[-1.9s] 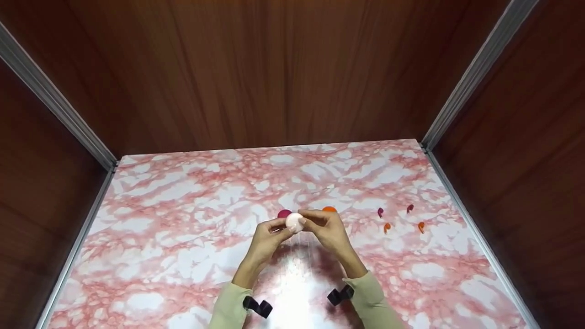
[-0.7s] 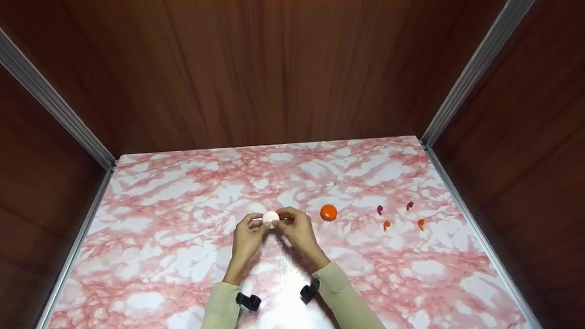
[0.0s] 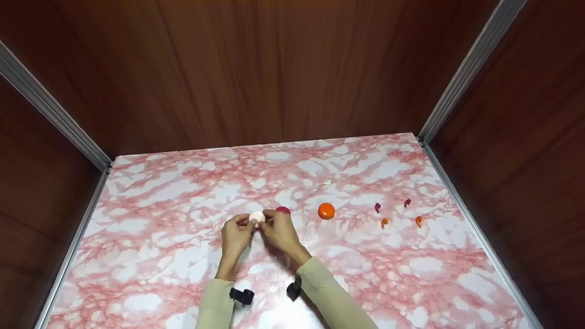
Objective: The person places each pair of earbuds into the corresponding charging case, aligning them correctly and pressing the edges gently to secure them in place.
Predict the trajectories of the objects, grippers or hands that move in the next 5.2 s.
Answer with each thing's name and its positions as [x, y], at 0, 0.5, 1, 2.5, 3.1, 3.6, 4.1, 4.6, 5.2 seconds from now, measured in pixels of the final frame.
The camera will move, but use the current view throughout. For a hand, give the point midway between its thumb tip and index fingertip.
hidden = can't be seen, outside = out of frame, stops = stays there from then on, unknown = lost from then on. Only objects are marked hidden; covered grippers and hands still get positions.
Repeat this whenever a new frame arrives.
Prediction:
left hand: [258, 214] [254, 214] [252, 214] [254, 208] [267, 207] [279, 206] [284, 210] [284, 211] [291, 218]
right hand: [264, 216] [260, 220] [257, 219] [287, 203] [297, 205] [295, 206] [294, 207] [293, 208] [296, 211]

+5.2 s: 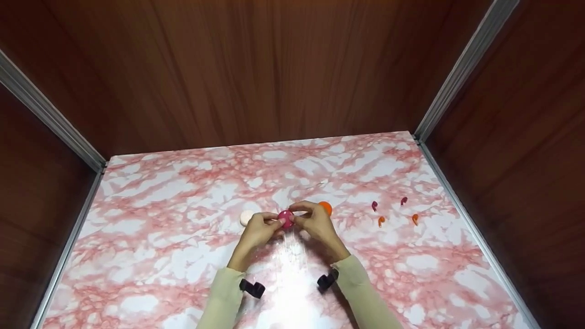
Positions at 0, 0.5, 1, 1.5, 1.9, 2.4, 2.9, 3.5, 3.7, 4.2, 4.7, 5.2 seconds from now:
left hand: [288, 217] [292, 224] [295, 227] [295, 223] [295, 222] [296, 223] [297, 224] [297, 224] [298, 224] [294, 223] stops
right hand: [294, 210] [294, 216] [296, 218] [296, 215] [296, 214] [296, 215] [298, 211] [299, 210] [300, 210] [313, 205] [337, 196] [357, 191]

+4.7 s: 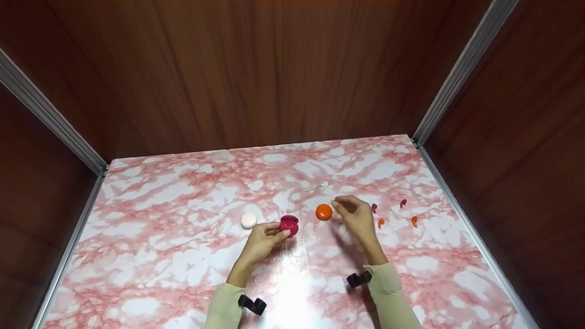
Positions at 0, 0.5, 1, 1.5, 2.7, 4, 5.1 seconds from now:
magenta earbud: [374, 207] hidden hidden hidden [372, 206] [369, 201] [336, 201]
right hand: [337, 198] [357, 194] [361, 195] [368, 195] [374, 206] [372, 201] [340, 197]

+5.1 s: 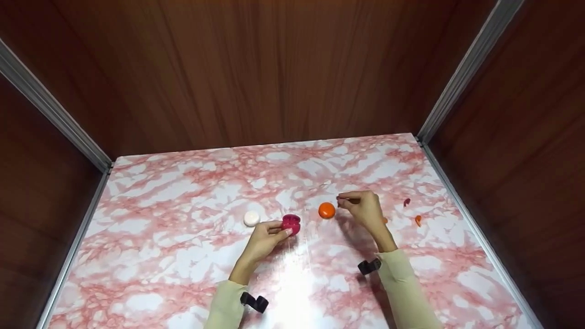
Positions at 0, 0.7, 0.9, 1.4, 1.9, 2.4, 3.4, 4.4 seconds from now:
magenta earbud: [339, 199] [315, 208] [308, 210] [296, 215] [291, 220] [291, 221] [293, 221] hidden
right hand: [343, 195] [320, 202] [313, 205] [301, 211] [297, 214] [298, 214] [299, 218] [312, 211]

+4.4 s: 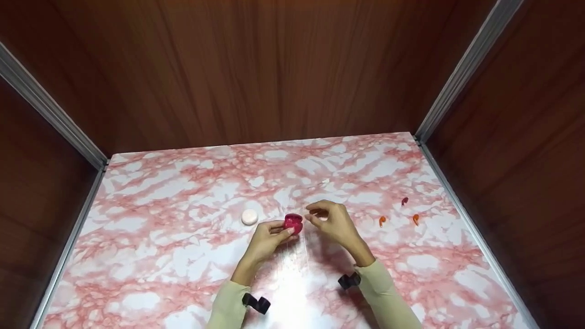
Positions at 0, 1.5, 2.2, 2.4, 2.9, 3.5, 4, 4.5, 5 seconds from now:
magenta earbud: [404, 200] hidden hidden hidden hidden hidden hidden hidden [390, 196]
right hand: [311, 210] [386, 189] [398, 194] [400, 196] [403, 199] [405, 200] [409, 200] [406, 199] [393, 189]

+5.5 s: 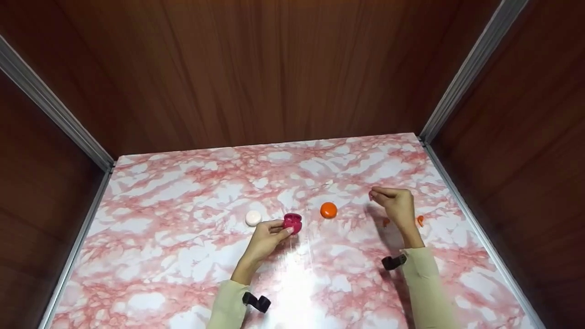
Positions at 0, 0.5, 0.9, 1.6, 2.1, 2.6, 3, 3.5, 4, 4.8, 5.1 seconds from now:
magenta earbud: [371, 195] [350, 196] [332, 200] [311, 208] [305, 210] [302, 215] [303, 215] [302, 218] hidden hidden hidden
right hand: [375, 186] [357, 189] [339, 193] [317, 200] [310, 204] [307, 207] [309, 207] [309, 213] [311, 215] [310, 209] [306, 210]

